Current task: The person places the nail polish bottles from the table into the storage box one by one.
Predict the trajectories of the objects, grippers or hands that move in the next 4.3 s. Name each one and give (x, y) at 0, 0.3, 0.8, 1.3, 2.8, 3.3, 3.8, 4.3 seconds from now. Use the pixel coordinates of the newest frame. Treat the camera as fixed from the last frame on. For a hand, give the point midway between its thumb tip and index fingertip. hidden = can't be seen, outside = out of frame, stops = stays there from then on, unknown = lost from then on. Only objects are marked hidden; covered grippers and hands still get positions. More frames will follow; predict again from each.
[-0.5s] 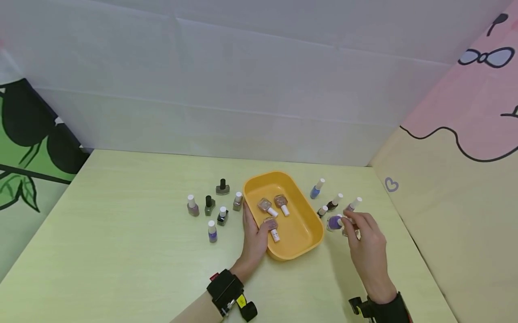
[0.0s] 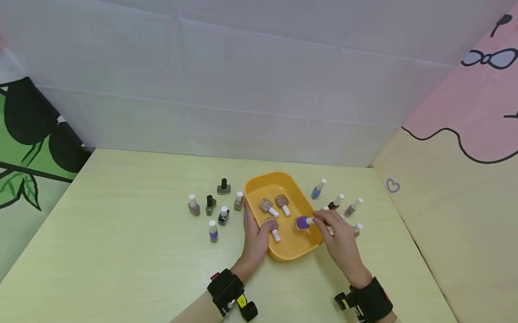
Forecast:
purple nail polish bottle with long white cap: (304, 223) (292, 226) (290, 228) stops
right hand: (306, 218) (294, 223) (292, 225) (292, 231) (288, 236) (290, 230) (314, 211) (327, 209)

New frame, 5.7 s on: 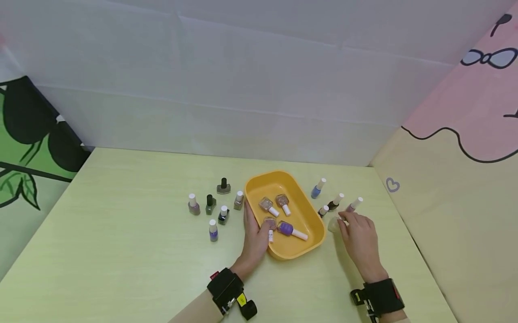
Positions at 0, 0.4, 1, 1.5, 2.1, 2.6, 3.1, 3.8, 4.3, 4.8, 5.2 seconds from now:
pale cream nail polish bottle: (334, 223) (338, 215) (310, 180) (290, 172) (277, 176) (271, 187) stops
right hand: (331, 217) (336, 208) (308, 174) (289, 167) (276, 169) (269, 181) (268, 183) (270, 187) stops

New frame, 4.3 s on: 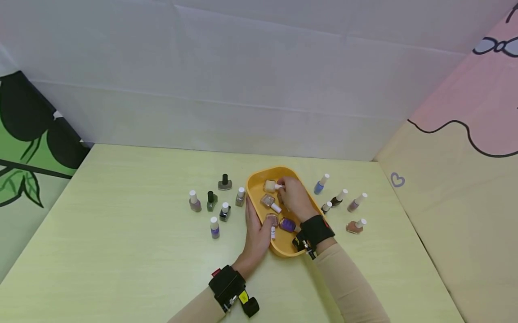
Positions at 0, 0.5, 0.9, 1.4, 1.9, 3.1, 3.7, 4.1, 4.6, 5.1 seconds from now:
dark navy nail polish bottle with white cap: (325, 208) (325, 208) (325, 208) hidden hidden (324, 209) (325, 209) (325, 209) (327, 199) (323, 182)
right hand: (271, 186) (271, 189) (271, 186) (279, 173) (300, 178) (316, 199) (316, 202) (317, 201) (324, 190) (322, 175)

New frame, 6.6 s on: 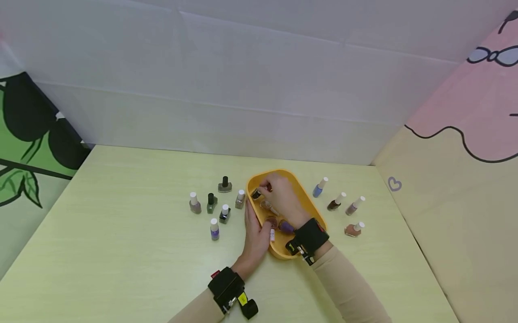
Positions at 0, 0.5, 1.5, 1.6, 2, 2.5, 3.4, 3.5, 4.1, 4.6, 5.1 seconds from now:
dark navy nail polish bottle with white cap: (257, 194) (257, 200) (258, 203) stops
right hand: (252, 189) (252, 198) (254, 211) (254, 211) (254, 210) (258, 198) (294, 193) (296, 194) (298, 198) stops

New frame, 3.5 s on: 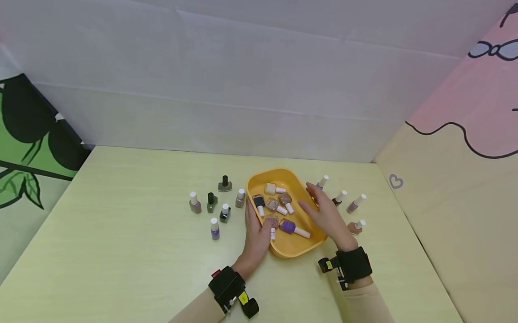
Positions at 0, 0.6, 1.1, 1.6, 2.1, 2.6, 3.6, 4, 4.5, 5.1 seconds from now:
violet nail polish bottle with white cap: (215, 229) (215, 229) (215, 229) (215, 229) (215, 229) (215, 229) (215, 229) (214, 227) (215, 229) (220, 216)
left hand: (253, 203) (253, 202) (253, 203) (253, 203) (255, 202) (255, 216) (210, 221) (210, 223) (209, 224) (213, 212)

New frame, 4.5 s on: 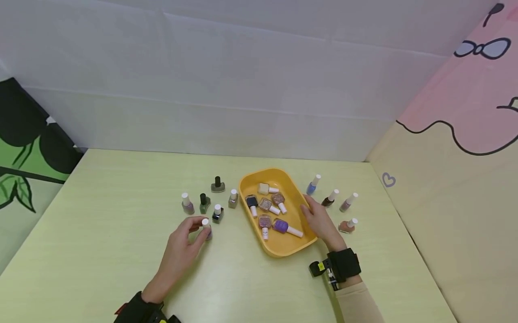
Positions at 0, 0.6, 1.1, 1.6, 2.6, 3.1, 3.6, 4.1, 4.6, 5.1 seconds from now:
violet nail polish bottle with white cap: (207, 230) (211, 216) (228, 201) (272, 207) (295, 238) (294, 240) (291, 243) stops
left hand: (201, 224) (205, 213) (225, 202) (266, 208) (286, 236) (286, 238) (289, 242) (287, 243) (285, 242) (291, 240)

